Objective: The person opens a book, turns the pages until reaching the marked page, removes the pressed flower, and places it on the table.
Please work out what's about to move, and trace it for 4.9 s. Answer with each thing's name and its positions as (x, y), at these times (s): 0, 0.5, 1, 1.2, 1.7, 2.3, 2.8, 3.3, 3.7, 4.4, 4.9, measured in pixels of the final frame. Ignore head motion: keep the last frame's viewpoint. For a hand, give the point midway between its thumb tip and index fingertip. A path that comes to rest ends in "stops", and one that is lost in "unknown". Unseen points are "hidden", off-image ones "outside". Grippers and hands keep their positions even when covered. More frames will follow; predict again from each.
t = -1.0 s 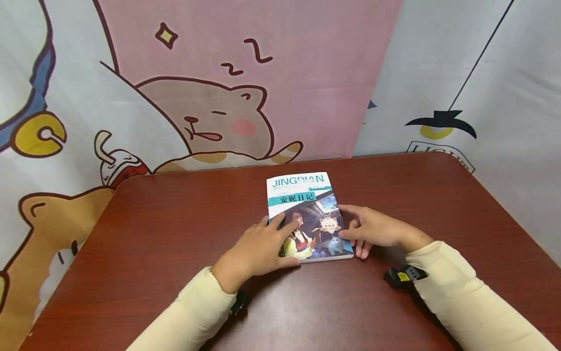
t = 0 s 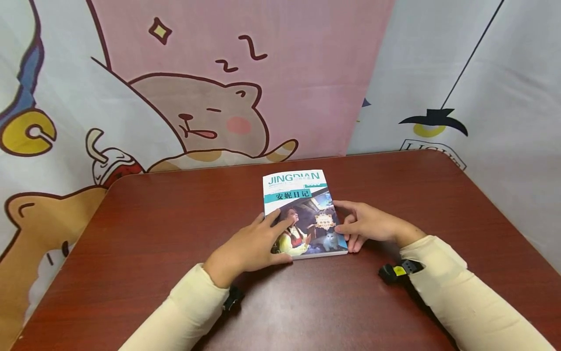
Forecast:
left hand: (301, 239) (301, 238) (301, 236) (301, 235) (300, 233) (301, 232) (300, 240) (299, 244) (295, 245) (308, 229) (305, 219)

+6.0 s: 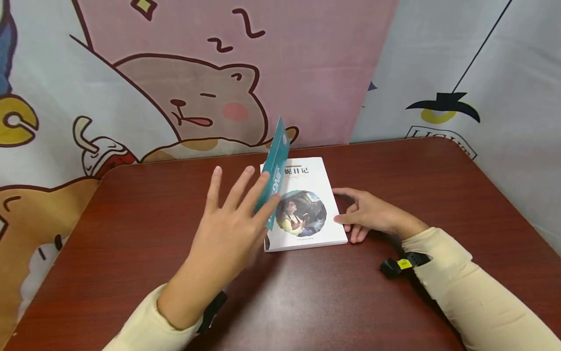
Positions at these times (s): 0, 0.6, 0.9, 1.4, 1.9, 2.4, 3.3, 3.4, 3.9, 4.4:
paperback book with teal and white illustrated cover: (298, 198) (289, 198) (286, 198) (284, 198) (274, 199) (272, 201) stops
left hand: (276, 212) (251, 215) (246, 215) (244, 218) (245, 224) (246, 229) (288, 220) (294, 222) (300, 228) (301, 228)

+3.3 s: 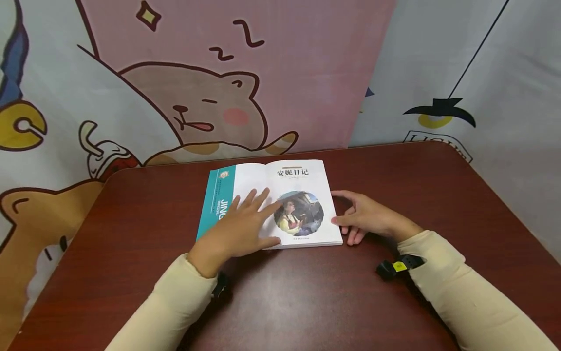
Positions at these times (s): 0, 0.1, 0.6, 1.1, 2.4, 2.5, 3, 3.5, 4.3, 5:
left hand: (287, 222) (293, 224) (299, 230) (300, 231) (296, 230) (296, 232) (302, 232) (301, 225) (305, 212) (299, 218)

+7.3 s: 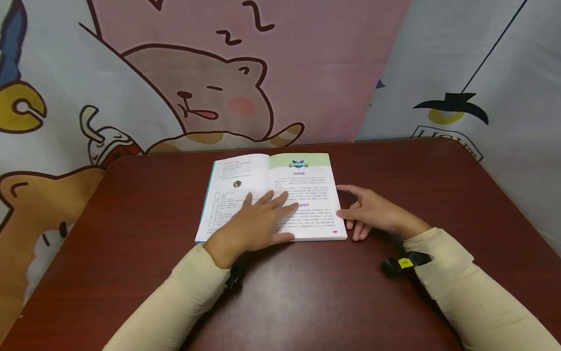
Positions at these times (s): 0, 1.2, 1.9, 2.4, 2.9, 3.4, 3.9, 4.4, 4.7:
left hand: (303, 221) (304, 223) (304, 224) (301, 227) (305, 220) (311, 208) (310, 207) (304, 210) (304, 213)

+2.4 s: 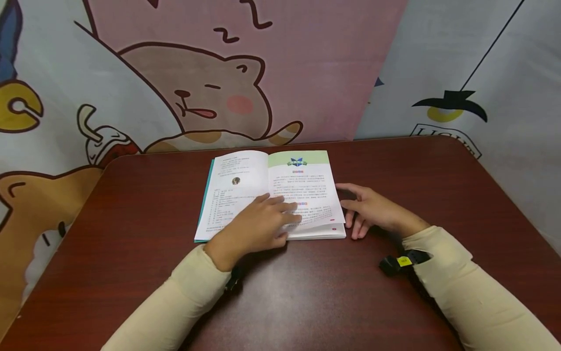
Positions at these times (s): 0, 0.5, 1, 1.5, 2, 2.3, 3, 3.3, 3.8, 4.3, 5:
left hand: (300, 226) (304, 219) (310, 207) (308, 206) (303, 209) (302, 212) (298, 207) (296, 208) (293, 205) (289, 197) (281, 200)

